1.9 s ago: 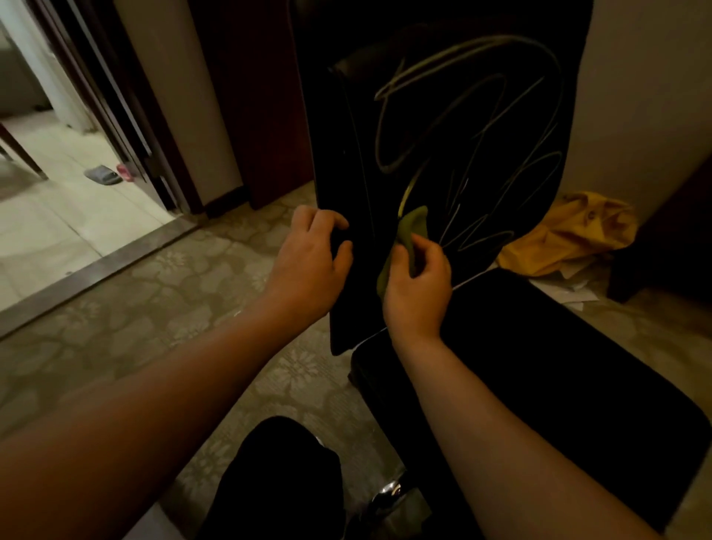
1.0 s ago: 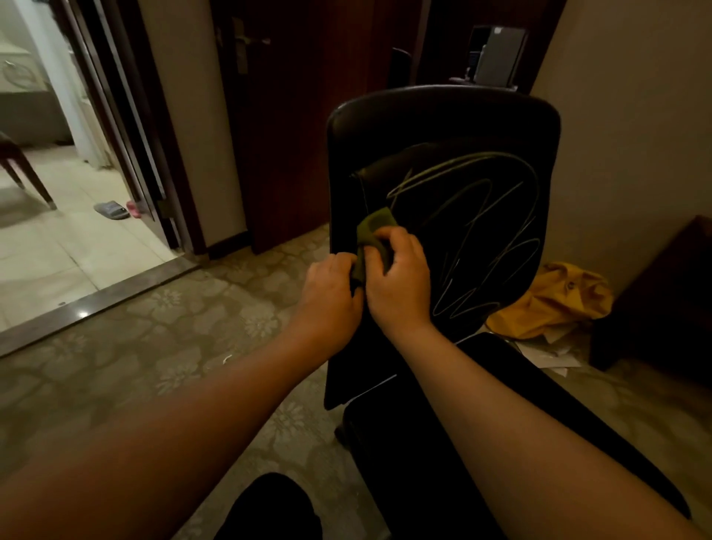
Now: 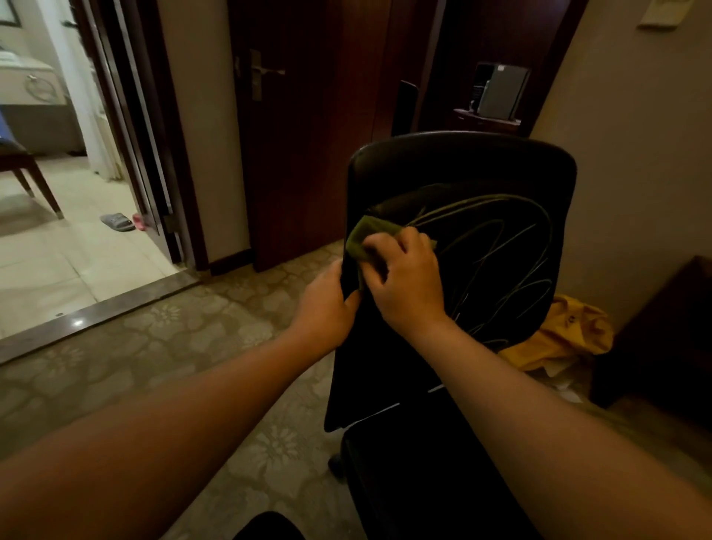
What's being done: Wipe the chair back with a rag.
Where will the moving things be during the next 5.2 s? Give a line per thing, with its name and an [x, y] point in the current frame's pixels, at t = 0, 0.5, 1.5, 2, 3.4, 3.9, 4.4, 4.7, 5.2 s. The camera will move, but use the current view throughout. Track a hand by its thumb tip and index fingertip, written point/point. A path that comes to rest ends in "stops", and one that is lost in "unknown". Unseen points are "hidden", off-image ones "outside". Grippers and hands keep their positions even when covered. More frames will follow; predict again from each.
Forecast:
green rag: [374, 238] [397, 183] [422, 184] [503, 185] [604, 197] [591, 199] [634, 210] [612, 202] [625, 214]
black office chair: [447, 312] [441, 318] [462, 294] [470, 289] [500, 290] [499, 295] [494, 291] [487, 289] [483, 287]
left hand: [365, 283]/[360, 259] [361, 256]/[360, 254] [376, 161]/[371, 145] [406, 156]/[393, 129] [500, 180]/[495, 147] [571, 187]/[579, 157] [578, 190]/[580, 148] [571, 187]/[572, 148] [567, 187]/[572, 148]
right hand: [365, 259]/[368, 245] [393, 197]/[393, 186] [408, 209]/[402, 193] [493, 205]/[491, 184] [592, 217]/[594, 197] [571, 218]/[566, 200] [616, 223]/[624, 205] [599, 223]/[603, 200] [604, 229]/[612, 208]

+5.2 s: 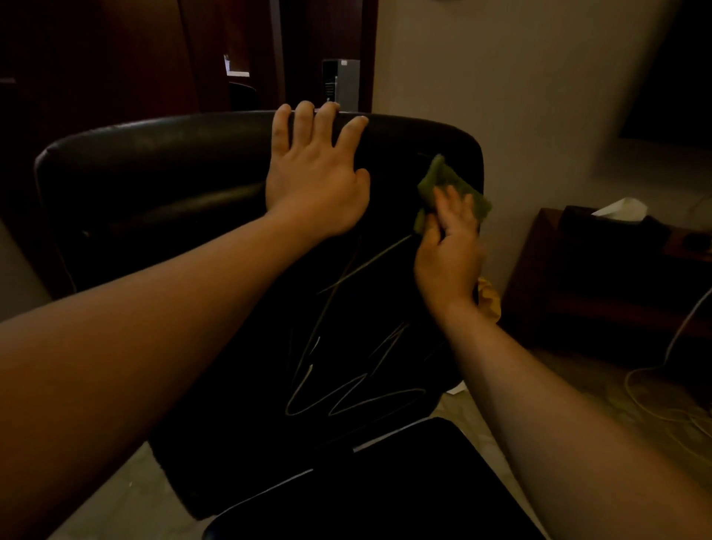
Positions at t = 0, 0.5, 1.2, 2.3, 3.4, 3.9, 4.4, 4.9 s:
green rag: [448, 191] [336, 272] [304, 329] [324, 334] [428, 279] [432, 262] [218, 339] [284, 239]
black office chair: [300, 343] [305, 340] [302, 328] [301, 324] [319, 315] [317, 318] [297, 327] [304, 320]
left hand: [365, 171]/[356, 114] [376, 190]/[362, 115] [374, 192]/[356, 115] [315, 321]/[334, 279] [334, 324]/[346, 279] [302, 323]/[329, 276] [159, 327]/[191, 298] [186, 320]/[203, 277]
right hand: [432, 217]/[434, 186] [353, 293]/[329, 277] [310, 357]/[287, 337] [311, 380]/[293, 366] [418, 318]/[412, 279] [430, 302]/[419, 263] [234, 373]/[200, 356] [292, 284]/[266, 253]

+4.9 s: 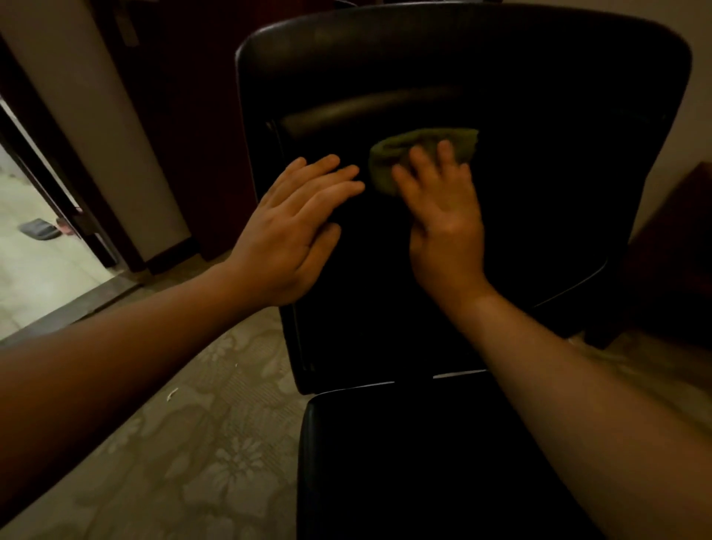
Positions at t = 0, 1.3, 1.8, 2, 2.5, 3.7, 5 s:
green rag: [423, 154] [544, 164] [566, 252] [672, 225] [686, 120] [536, 316] [621, 224]
black office chair: [439, 234] [478, 229] [470, 230] [475, 230] [471, 226] [479, 237] [465, 224]
left hand: [334, 219]/[350, 180] [429, 253]/[424, 191] [488, 274]/[500, 224] [491, 273]/[502, 222] [492, 274]/[501, 219] [473, 277]/[502, 236] [480, 282]/[500, 242]
right hand: [422, 203]/[402, 167] [562, 202]/[536, 172] [583, 281]/[564, 256] [650, 270]/[661, 230] [683, 181]/[674, 127] [533, 346]/[523, 318] [617, 274]/[619, 214]

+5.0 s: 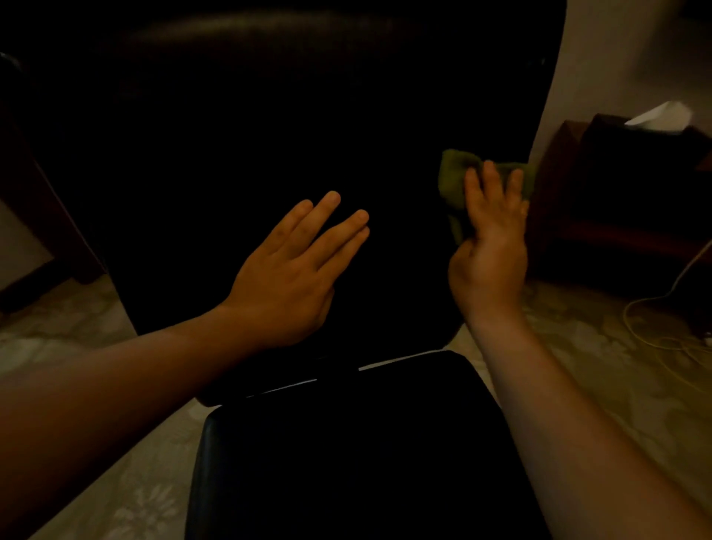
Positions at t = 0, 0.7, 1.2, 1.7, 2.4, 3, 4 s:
green rag: [478, 181] [521, 83] [304, 7] [446, 6] [249, 64] [353, 362] [242, 406]
black office chair: [311, 200] [299, 206] [302, 212] [308, 206] [319, 203] [347, 231] [338, 266]
left hand: [340, 267]/[357, 218] [340, 271]/[356, 218] [332, 271]/[356, 222] [323, 283]/[338, 223] [290, 317]/[309, 261] [315, 474]/[316, 418] [316, 494]/[314, 448]
right hand: [482, 236]/[475, 171] [533, 126]/[538, 69] [346, 60]/[309, 19] [447, 69]/[440, 3] [291, 95]/[253, 58] [370, 373]/[355, 353] [256, 411]/[244, 396]

